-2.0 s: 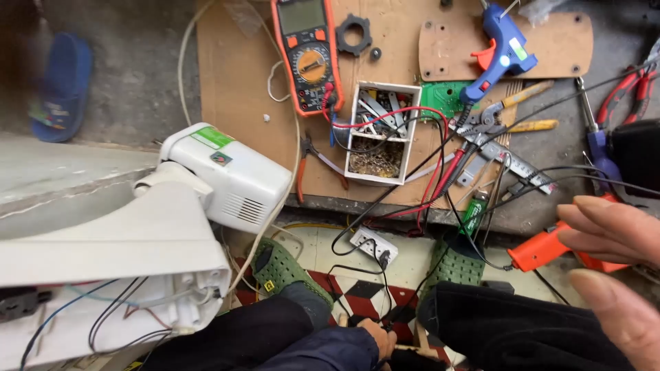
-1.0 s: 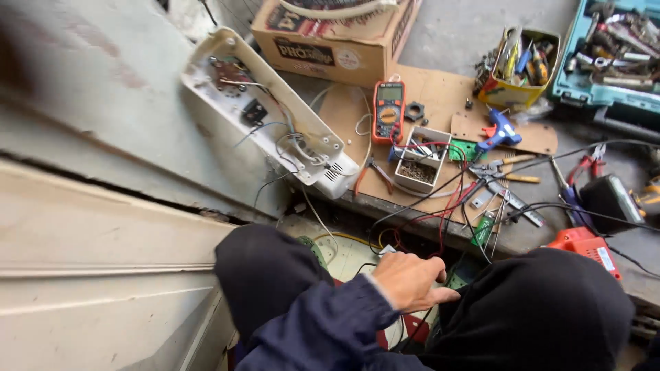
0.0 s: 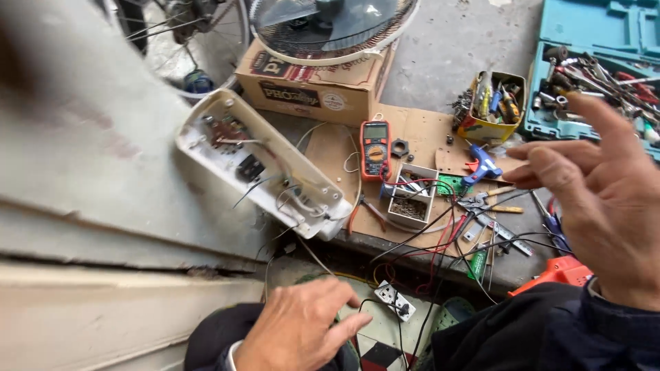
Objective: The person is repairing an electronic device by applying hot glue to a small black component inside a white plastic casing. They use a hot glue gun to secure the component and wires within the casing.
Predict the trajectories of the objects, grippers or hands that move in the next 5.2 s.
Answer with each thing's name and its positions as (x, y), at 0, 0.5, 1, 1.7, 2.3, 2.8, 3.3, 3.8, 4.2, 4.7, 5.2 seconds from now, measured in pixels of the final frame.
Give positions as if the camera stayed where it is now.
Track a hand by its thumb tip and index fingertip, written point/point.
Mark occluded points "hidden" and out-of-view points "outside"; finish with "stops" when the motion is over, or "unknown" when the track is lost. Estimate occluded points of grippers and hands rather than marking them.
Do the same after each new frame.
blue hot glue gun: (483, 164) (483, 164) (497, 166) (484, 162) (452, 150) (375, 171) (358, 133) (374, 122) (361, 135) (284, 161) (276, 157)
small black capacitor: (249, 168) (249, 168) (249, 168) (249, 168) (249, 168) (249, 168) (251, 163) (224, 144) (191, 120) (184, 125) (185, 127)
left hand: (366, 318)/(348, 308) (365, 276)/(338, 285) (347, 274)/(328, 278) (340, 324)/(330, 336) (294, 245)/(292, 244) (197, 161)/(198, 148) (230, 162)/(233, 172) (246, 163)/(247, 167) (204, 123)/(192, 113) (176, 123)/(175, 108) (175, 124)/(172, 110)
right hand: (546, 149)/(575, 94) (484, 165)/(486, 173) (481, 175)/(486, 187) unknown

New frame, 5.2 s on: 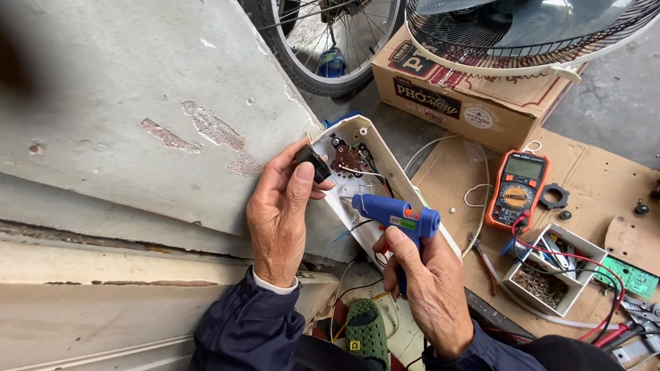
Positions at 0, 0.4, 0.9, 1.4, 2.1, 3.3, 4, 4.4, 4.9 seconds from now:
right hand: (396, 229)/(387, 223) (399, 228)/(392, 229) (394, 225)/(391, 232) (397, 227)/(392, 228) (394, 225)/(389, 225) (396, 225)/(392, 235) (393, 236)/(389, 244) (392, 235)/(390, 243) (391, 237)/(391, 248)

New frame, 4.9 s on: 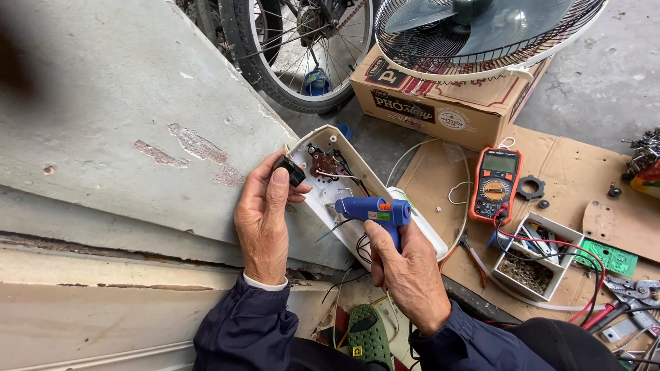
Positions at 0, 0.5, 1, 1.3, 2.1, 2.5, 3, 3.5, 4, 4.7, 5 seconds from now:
right hand: (369, 224)/(372, 236) (366, 222)/(371, 234) (365, 220)/(364, 214) (364, 222)/(364, 227) (371, 226)/(376, 241) (372, 226)/(375, 240) (375, 225)/(372, 232) (373, 223)/(376, 247) (367, 222)/(375, 246) (371, 225)/(379, 244) (364, 220)/(370, 231)

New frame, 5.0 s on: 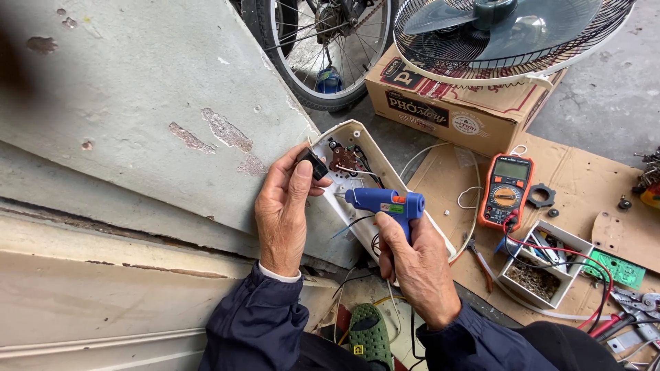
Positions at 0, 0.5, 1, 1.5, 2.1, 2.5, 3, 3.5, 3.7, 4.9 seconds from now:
blue hot glue gun: (388, 203) (394, 206) (388, 204) (390, 207) (402, 202) (404, 201) (400, 202) (393, 203) (395, 203) (389, 201)
right hand: (382, 216)/(387, 227) (387, 218)/(390, 237) (383, 216)/(386, 226) (387, 216)/(380, 222) (397, 209)/(394, 226) (398, 208)/(395, 225) (396, 208)/(392, 226) (390, 213)/(386, 222) (389, 214)/(391, 231) (383, 214)/(382, 214)

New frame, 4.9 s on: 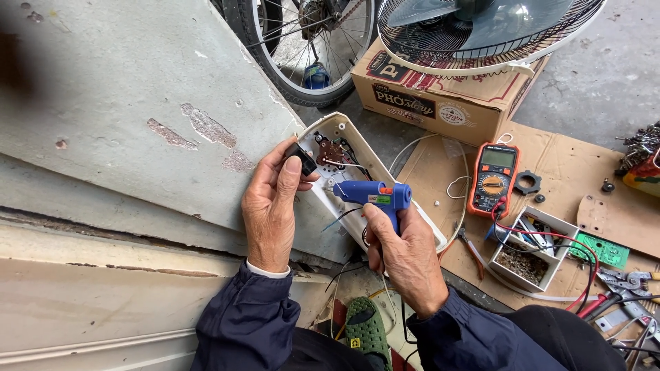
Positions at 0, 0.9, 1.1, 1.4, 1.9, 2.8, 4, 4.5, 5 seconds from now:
blue hot glue gun: (375, 195) (390, 203) (578, 171) outside (613, 212) stops
small black capacitor: (301, 159) (303, 157) (299, 161) (297, 160) (290, 163) (328, 188) (329, 191) (324, 194) (322, 196)
left hand: (292, 162)/(294, 141) (296, 162)/(296, 143) (293, 162)/(291, 144) (289, 160)/(288, 142) (285, 163)/(281, 145) (341, 206)/(319, 160) (304, 211)/(302, 178) stops
right hand: (370, 208)/(370, 208) (392, 214)/(382, 225) (584, 189)/(544, 182) outside (604, 208)/(598, 212) (351, 212)/(354, 182) (343, 190)/(341, 180) (338, 193)/(335, 186) (335, 195)/(334, 186)

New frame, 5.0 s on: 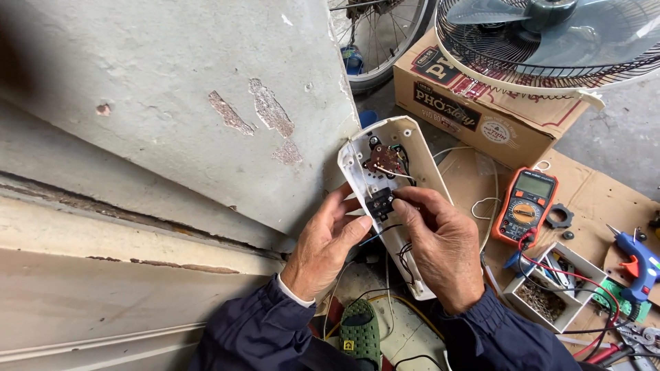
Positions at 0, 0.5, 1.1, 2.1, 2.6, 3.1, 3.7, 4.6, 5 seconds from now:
small black capacitor: (379, 204) (380, 205) (385, 203) (385, 203) (384, 204) (384, 203) (384, 202) (386, 200) (390, 191)
left hand: (367, 219)/(362, 183) (367, 221)/(361, 183) (373, 220)/(366, 181) (374, 221)/(365, 181) (373, 222)/(366, 183) (374, 223)/(366, 184) (382, 208)/(366, 183) (387, 210)/(371, 195) (385, 196)/(381, 173)
right hand: (396, 206)/(394, 195) (395, 206)/(394, 195) (398, 205)/(396, 189) (400, 204)/(394, 186) (399, 204)/(392, 189) (399, 206)/(394, 189) (399, 205)/(395, 193) (401, 206)/(399, 192) (409, 195)/(402, 184)

